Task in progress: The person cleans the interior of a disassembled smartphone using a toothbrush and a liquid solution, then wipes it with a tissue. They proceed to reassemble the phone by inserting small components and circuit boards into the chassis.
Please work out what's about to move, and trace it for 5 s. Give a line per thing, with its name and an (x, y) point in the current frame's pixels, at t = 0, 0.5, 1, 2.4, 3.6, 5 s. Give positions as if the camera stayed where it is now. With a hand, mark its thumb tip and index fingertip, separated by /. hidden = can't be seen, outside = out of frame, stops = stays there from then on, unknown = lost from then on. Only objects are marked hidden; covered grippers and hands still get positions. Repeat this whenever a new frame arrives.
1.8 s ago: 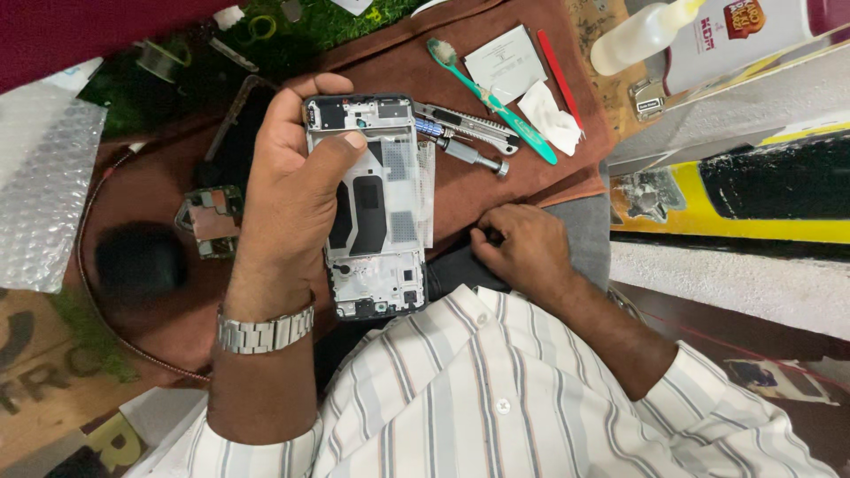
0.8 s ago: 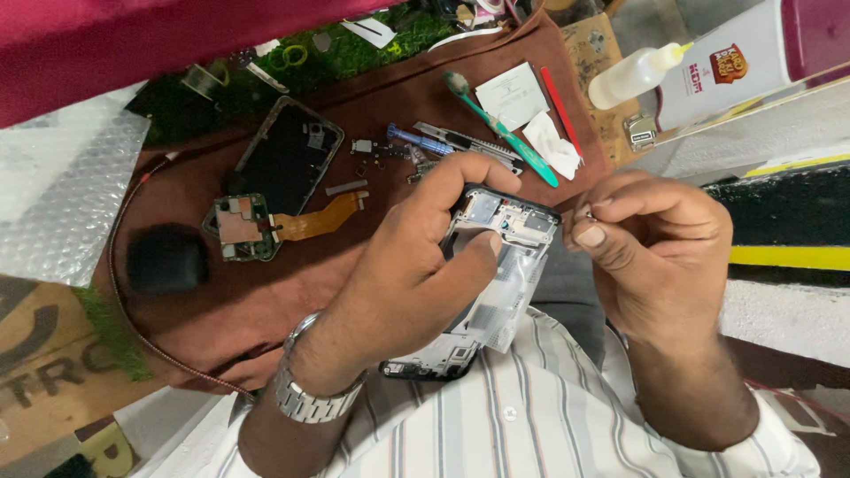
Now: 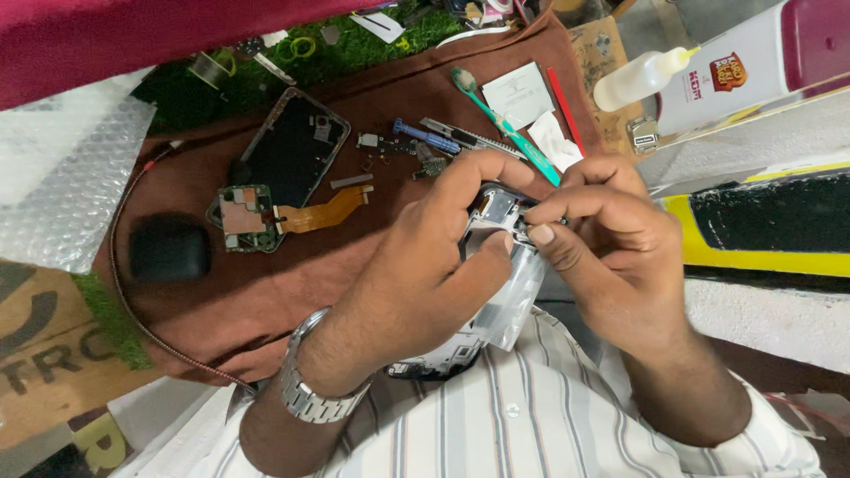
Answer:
tiny black phone component: (526, 222) (522, 220) (524, 216) (726, 251) (542, 234) (529, 215)
left hand: (508, 243)/(523, 180) (507, 245)/(529, 178) (505, 243)/(519, 159) (502, 242)/(511, 160) (515, 249)/(539, 152) (511, 244)/(526, 141)
right hand: (534, 236)/(536, 221) (530, 236)/(535, 215) (531, 231)/(538, 214) (719, 252)/(732, 252) (560, 247)/(557, 236) (536, 226)/(543, 214)

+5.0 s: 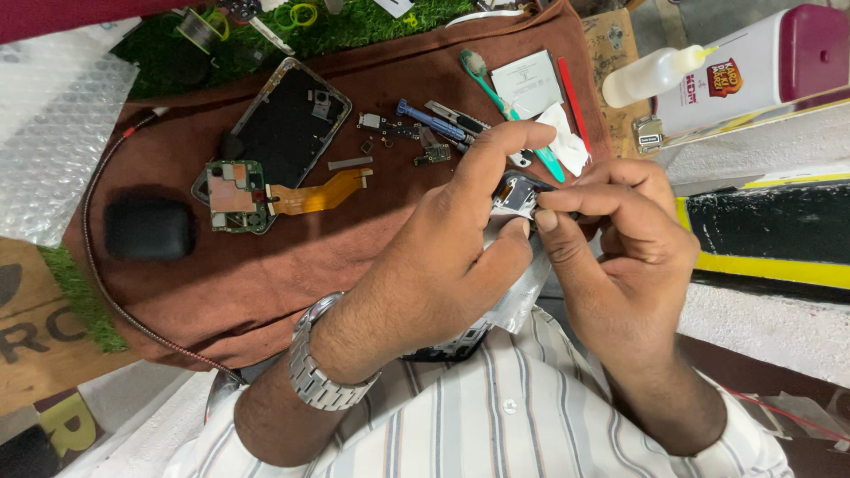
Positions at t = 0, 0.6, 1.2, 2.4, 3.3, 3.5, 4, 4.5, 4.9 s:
smartphone chassis with clear film: (489, 275) (500, 276) (507, 261) (519, 242) (540, 225) (541, 223) (539, 222) (364, 171) (284, 215)
left hand: (517, 235)/(539, 127) (529, 240)/(555, 133) (516, 239)/(526, 166) (512, 234)/(509, 209) (535, 227)/(548, 181) (532, 224)/(546, 180) (533, 223)/(543, 182) (370, 152)/(357, 109) (315, 180)/(315, 147)
right hand: (542, 219)/(550, 206) (547, 224)/(584, 221) (566, 238)/(579, 217) (539, 258)/(555, 211) (548, 226)/(564, 219) (545, 222)/(560, 216) (543, 217)/(559, 214) (557, 212)/(594, 170) (489, 197)/(490, 184)

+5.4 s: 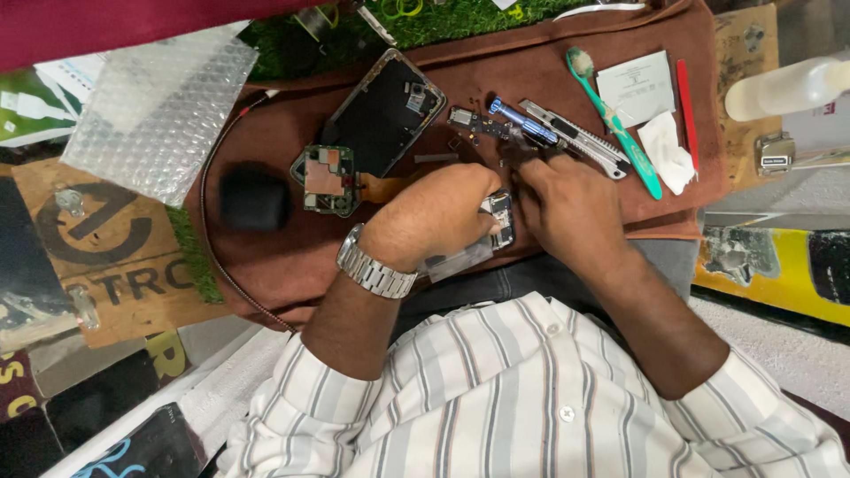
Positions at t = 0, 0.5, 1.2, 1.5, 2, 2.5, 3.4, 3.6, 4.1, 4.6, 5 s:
smartphone chassis with clear film: (445, 236) (461, 238) (500, 235) (516, 243) (521, 249) stops
small green circuit board: (555, 172) (577, 185) (609, 177) (625, 173) (615, 199) (595, 197) (587, 197) stops
left hand: (491, 224)/(486, 209) (512, 223)/(500, 205) (540, 193)/(542, 179) (555, 176)/(568, 179) (561, 207)/(566, 201) (565, 211)/(576, 204) (555, 201)/(573, 207) (553, 198)/(580, 202) (549, 208)/(580, 203) (558, 207)/(583, 202) (562, 209)/(580, 204)
right hand: (524, 186)/(524, 171) (578, 194)/(578, 181) (573, 199)/(575, 187) (635, 192)/(634, 176) (613, 209)/(617, 192) (594, 216)/(605, 196) (588, 222)/(599, 201) (589, 221)/(599, 207) stops

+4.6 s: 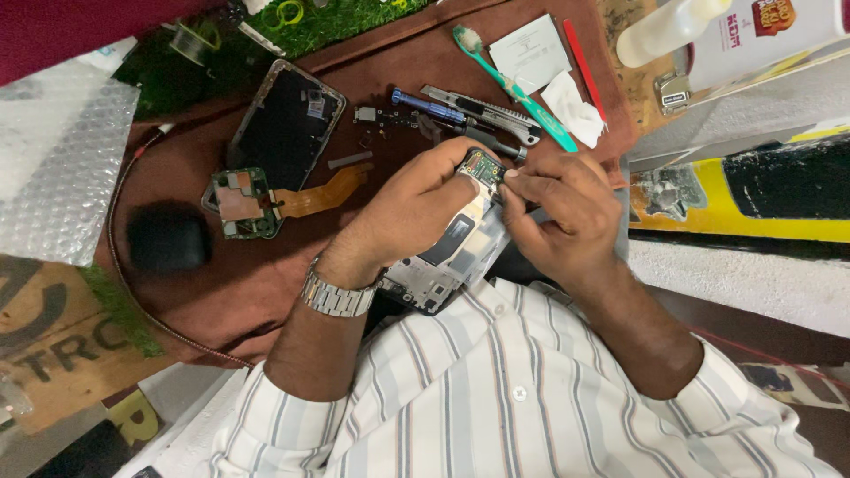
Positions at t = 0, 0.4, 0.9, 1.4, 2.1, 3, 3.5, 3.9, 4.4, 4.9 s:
smartphone chassis with clear film: (450, 235) (450, 234) (454, 232) (454, 234) (457, 238) (472, 232) (480, 229) (493, 229) stops
small green circuit board: (482, 169) (481, 167) (490, 170) (490, 170) (495, 181) (504, 173) (505, 174) (518, 176) (522, 181) (520, 174)
left hand: (476, 182)/(500, 172) (479, 182)/(497, 174) (482, 187)/(503, 168) (486, 190)/(498, 171) (489, 199)/(499, 185) (495, 176)/(510, 170) (492, 173)/(506, 171) (509, 181)/(521, 170) (518, 192)/(527, 176) (512, 183)/(527, 157)
right hand: (507, 190)/(511, 178) (509, 190)/(513, 174) (517, 188)/(525, 175) (515, 192)/(524, 185) (512, 201)/(521, 196) (518, 187)/(518, 169) (520, 192)/(520, 171) (525, 193)/(530, 168) (529, 195)/(540, 172) (531, 191)/(538, 161)

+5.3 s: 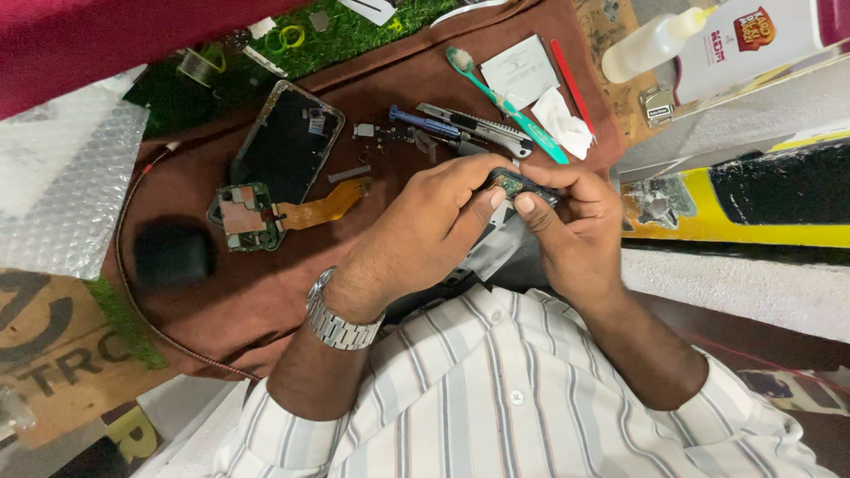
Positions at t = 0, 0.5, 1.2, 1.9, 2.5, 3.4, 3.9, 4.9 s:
smartphone chassis with clear film: (487, 234) (484, 234) (486, 238) (469, 242) (457, 254) (458, 259) (464, 251) (477, 233)
left hand: (500, 193)/(515, 171) (495, 197)/(510, 171) (499, 204)/(511, 183) (493, 187)/(508, 158) (489, 193)/(495, 177) (491, 203)/(495, 189) (492, 206)/(504, 176) (495, 187)/(493, 183)
right hand: (518, 201)/(526, 174) (517, 205)/(521, 179) (515, 209)/(530, 190) (511, 209)/(517, 194) (504, 205)/(508, 199) (508, 214)/(499, 196) (508, 207)/(505, 193) (511, 211)/(511, 188)

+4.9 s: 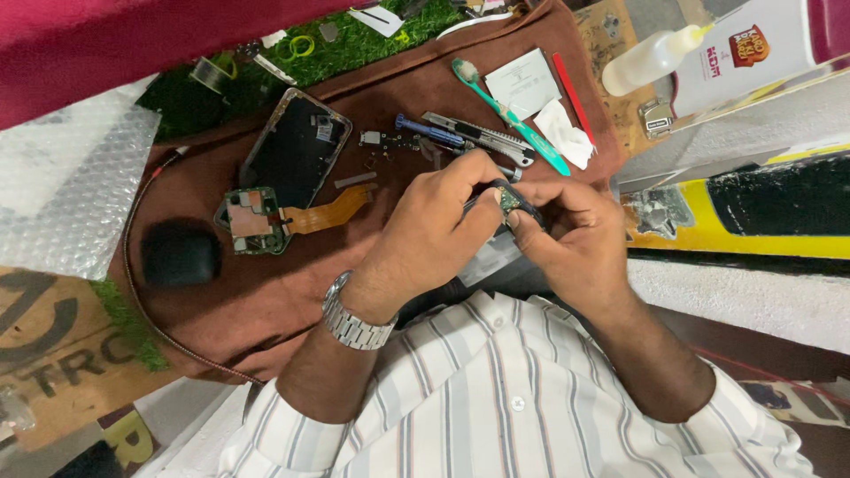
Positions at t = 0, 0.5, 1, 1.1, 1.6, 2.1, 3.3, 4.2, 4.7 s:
smartphone chassis with clear film: (481, 239) (492, 236) (353, 168) (295, 166) (379, 234) (416, 234) (429, 231) (440, 225) (440, 218)
small green circuit board: (507, 203) (513, 202) (334, 116) (253, 117) (425, 189) (469, 191) (507, 191) (504, 226) (506, 203)
left hand: (499, 194)/(497, 190) (500, 195)/(502, 194) (312, 112)/(323, 115) (221, 113)/(234, 114) (416, 181)/(420, 173) (462, 186)/(457, 173) (481, 208)/(474, 207) (495, 231)/(491, 223) (499, 215)/(488, 201)
right hand: (513, 218)/(513, 196) (521, 217)/(523, 191) (527, 196)/(533, 160) (514, 196)/(517, 167) (481, 210)/(480, 194) (483, 218)/(482, 182) (512, 202)/(500, 183) (527, 217)/(505, 206) (533, 196)/(522, 196)

